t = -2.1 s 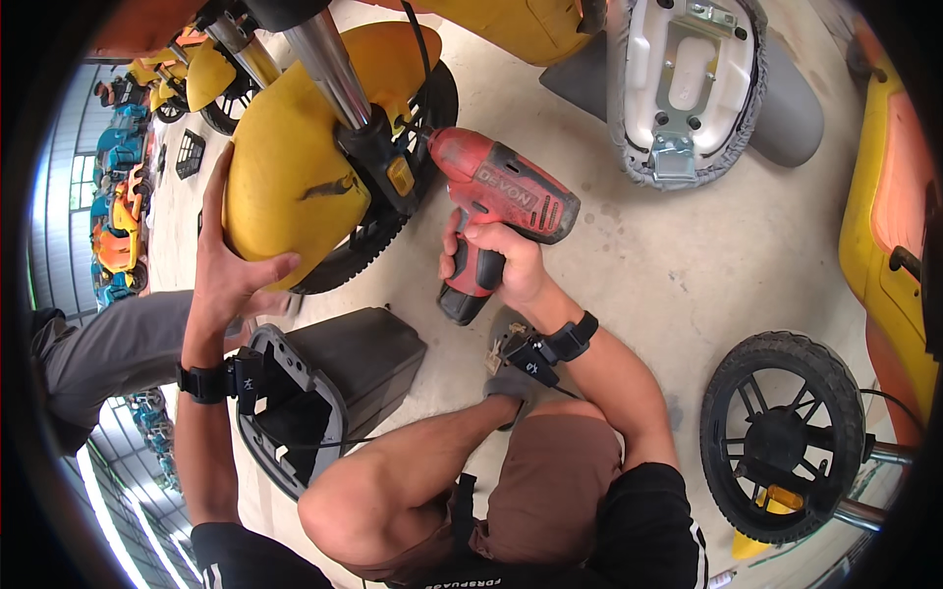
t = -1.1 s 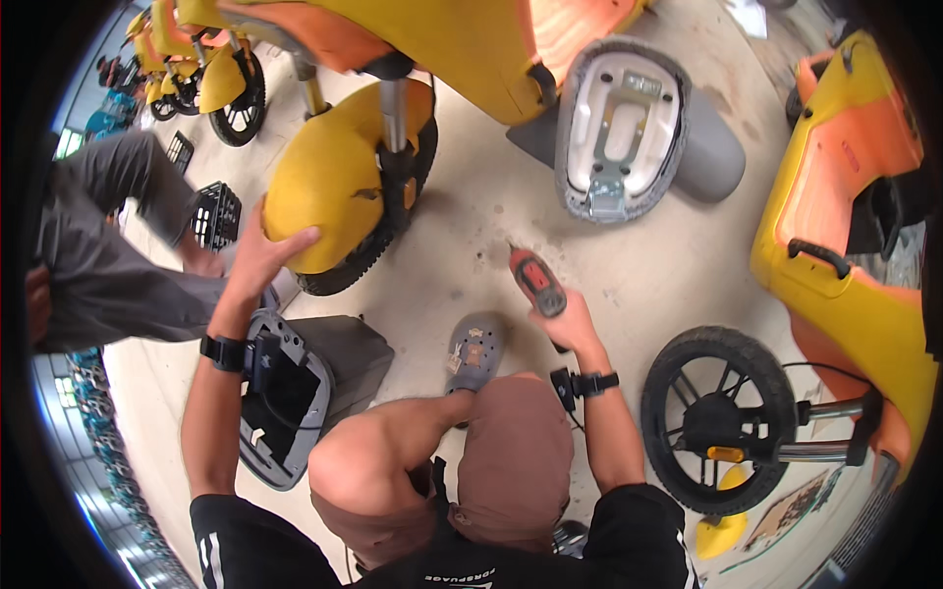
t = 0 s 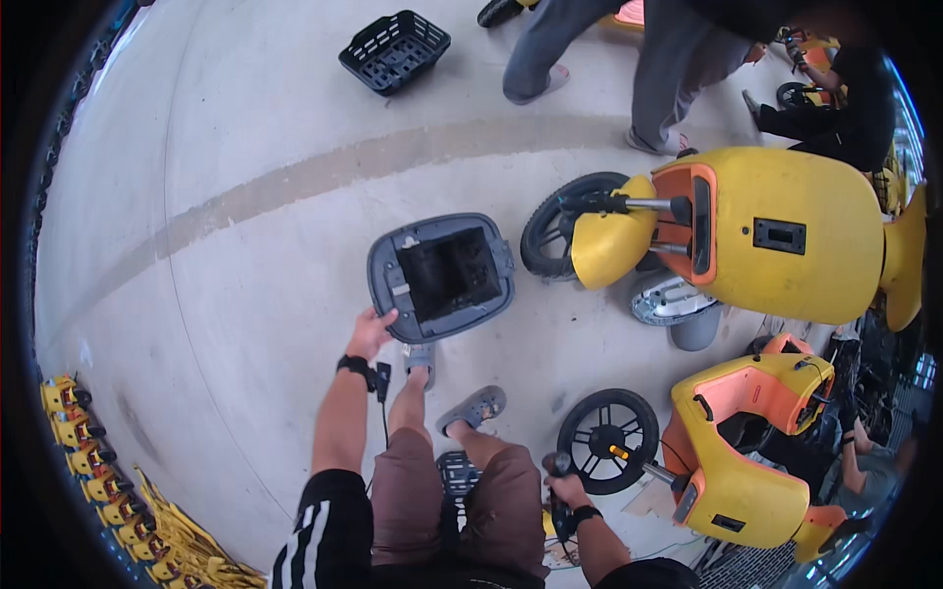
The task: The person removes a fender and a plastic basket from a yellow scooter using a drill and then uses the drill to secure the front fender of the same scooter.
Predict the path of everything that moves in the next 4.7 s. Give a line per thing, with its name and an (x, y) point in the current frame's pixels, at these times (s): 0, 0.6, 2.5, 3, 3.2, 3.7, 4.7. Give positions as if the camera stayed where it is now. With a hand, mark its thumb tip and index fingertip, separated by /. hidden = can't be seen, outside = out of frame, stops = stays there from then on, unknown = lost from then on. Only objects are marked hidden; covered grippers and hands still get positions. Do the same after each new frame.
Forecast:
red cordless drill: (558, 468) (552, 521) (557, 209) (559, 209) (560, 212) (559, 206) (574, 199)
gray plastic scooter storage bin: (441, 275) (323, 276) (492, 75) stops
left hand: (398, 309)/(396, 304) (309, 294)/(308, 290) (562, 195)/(548, 190) (564, 201)/(557, 200) (561, 203)/(555, 200) (564, 199)/(559, 196) (581, 195)/(570, 195)
right hand: (549, 481)/(553, 487) (530, 531)/(529, 539) (530, 215)/(555, 239) (530, 205)/(552, 234) (530, 204)/(547, 232) (530, 204)/(550, 230) (549, 189)/(553, 214)

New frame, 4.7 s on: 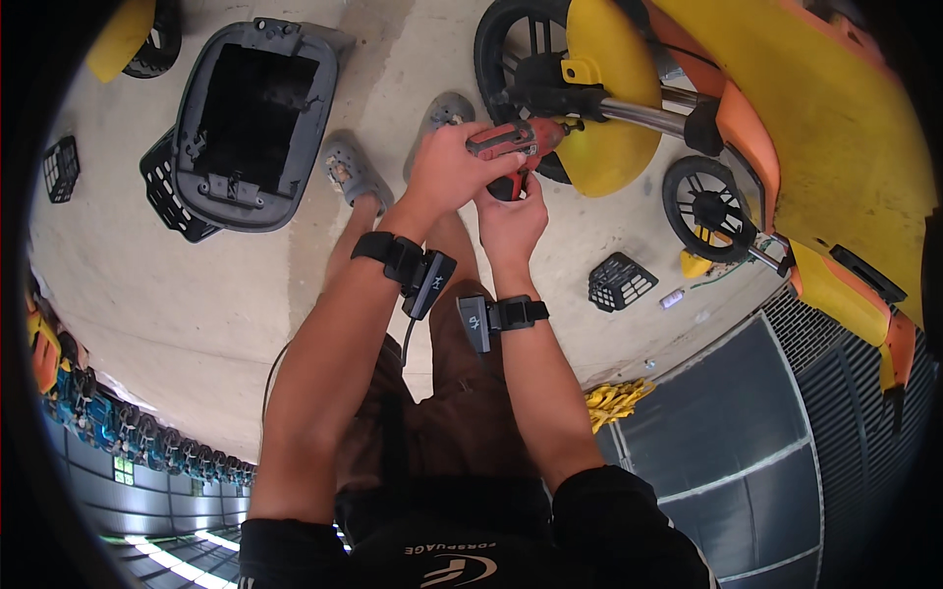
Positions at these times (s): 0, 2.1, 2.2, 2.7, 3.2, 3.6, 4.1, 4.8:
red cordless drill: (516, 144) (497, 99) (496, 99) (488, 82) (481, 108) (459, 165) (465, 191) (501, 271)
left hand: (524, 163)/(505, 141) (500, 116)/(476, 91) (500, 116)/(477, 90) (492, 98)/(476, 73) (481, 119)/(471, 104) (495, 125)/(477, 130) (320, 242)/(325, 259) (395, 196)/(393, 192)
right hand: (479, 174)/(509, 172) (458, 140)/(503, 119) (457, 140)/(503, 120) (438, 115)/(489, 108) (451, 151)/(499, 128) (444, 196)/(477, 167) (461, 220)/(484, 214) (490, 284)/(498, 289)

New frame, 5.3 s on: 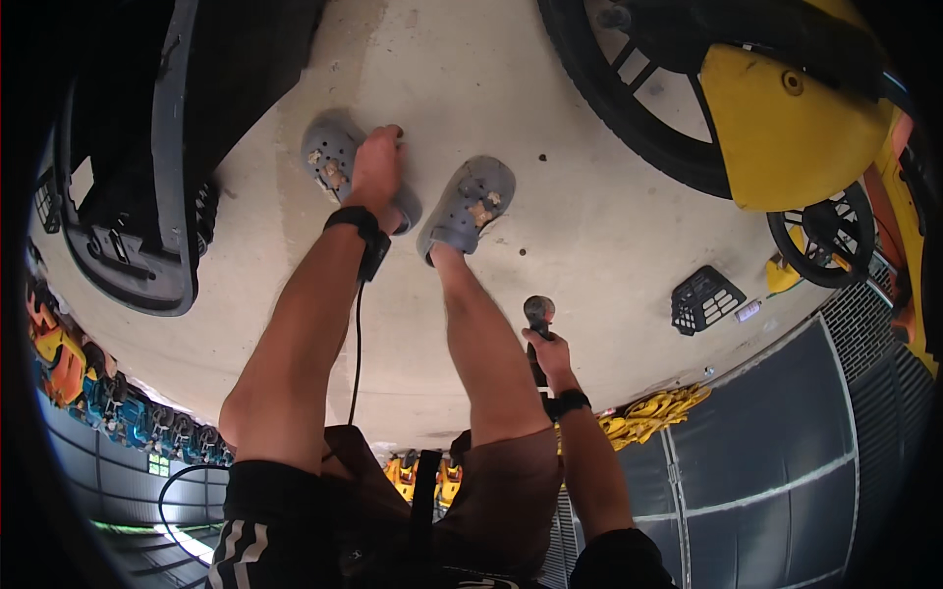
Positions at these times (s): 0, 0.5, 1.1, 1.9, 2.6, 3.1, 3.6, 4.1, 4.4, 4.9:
red cordless drill: (539, 317) (525, 298) (550, 312) (644, 423) (691, 511) hidden hidden hidden hidden hidden
gray plastic scooter storage bin: (169, 125) (169, 125) (169, 125) (161, 73) (113, 335) (119, 458) outside (333, 565) (330, 548) (312, 525)
small dark screw: (542, 158) (556, 171) (591, 211) hidden hidden hidden hidden hidden hidden hidden
left hand: (406, 150)/(403, 139) (551, 174)/(553, 169) (590, 218)/(589, 201) (176, 211)/(185, 206) (125, 387)/(135, 377) (190, 477)/(170, 452) (621, 513)/(584, 456) (328, 538)/(325, 517) (326, 532)/(323, 515) (335, 525)/(331, 512)
right hand: (525, 332)/(532, 343) (509, 315)/(509, 321) (538, 331)/(544, 335) (627, 445)/(634, 440) (657, 532)/(653, 511) unknown

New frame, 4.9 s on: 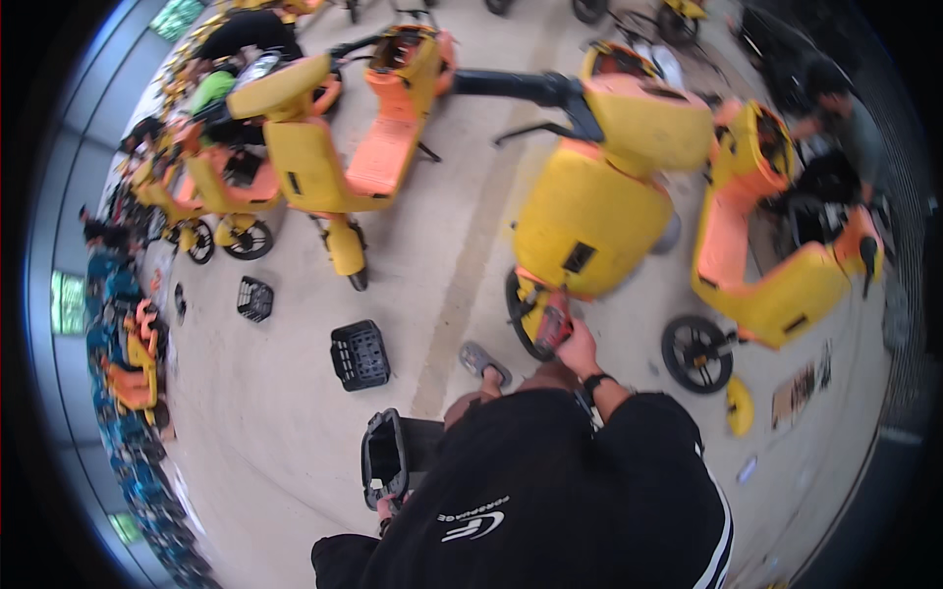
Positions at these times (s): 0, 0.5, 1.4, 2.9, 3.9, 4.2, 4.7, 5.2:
red cordless drill: (554, 324) (563, 323) (572, 335) (567, 334) (556, 328) (552, 325) (553, 325) (560, 334)
left hand: (391, 483)/(393, 481) (401, 494)/(406, 491) (411, 487)/(416, 486) (398, 477)/(402, 481) (393, 491)/(398, 494) (387, 497)/(393, 500) (375, 500)/(381, 503) (376, 487)/(384, 490)
right hand: (555, 338)/(567, 320) (561, 339)/(572, 323) (569, 354)/(582, 332) (575, 351)/(585, 334) (564, 343)/(573, 327) (556, 346)/(568, 328) (553, 345)/(566, 331) (564, 351)/(576, 334)

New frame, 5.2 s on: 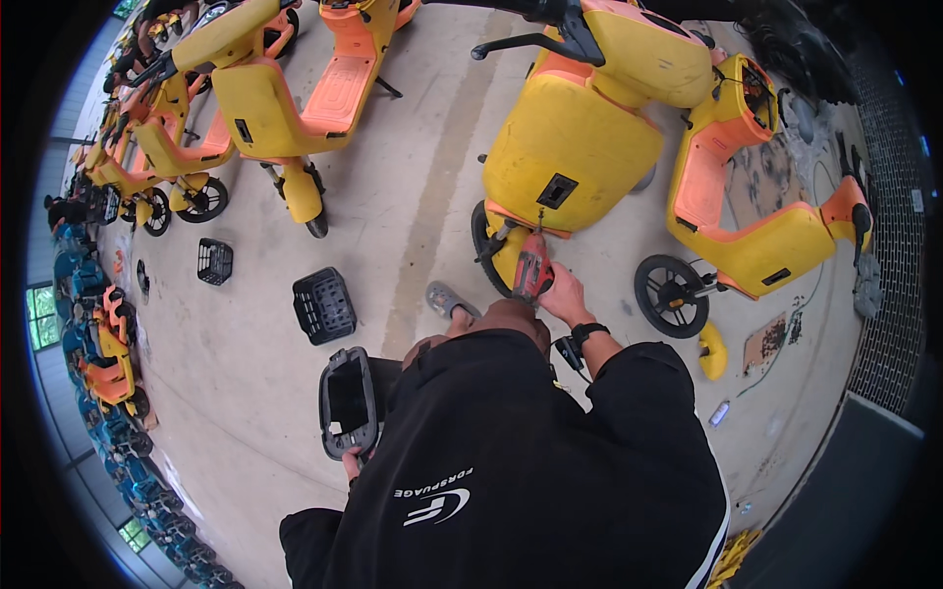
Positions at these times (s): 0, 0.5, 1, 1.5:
red cordless drill: (532, 269) (548, 284) (576, 330) (559, 315)
gray plastic scooter storage bin: (354, 402) (370, 407) (376, 413) (409, 461)
left hand: (356, 447)/(364, 449) (375, 440)/(380, 439) (391, 450)/(392, 449) (425, 490)/(425, 485)
right hand: (538, 287)/(549, 269) (550, 311)/(562, 293) (586, 347)/(598, 338) (569, 334)/(581, 333)

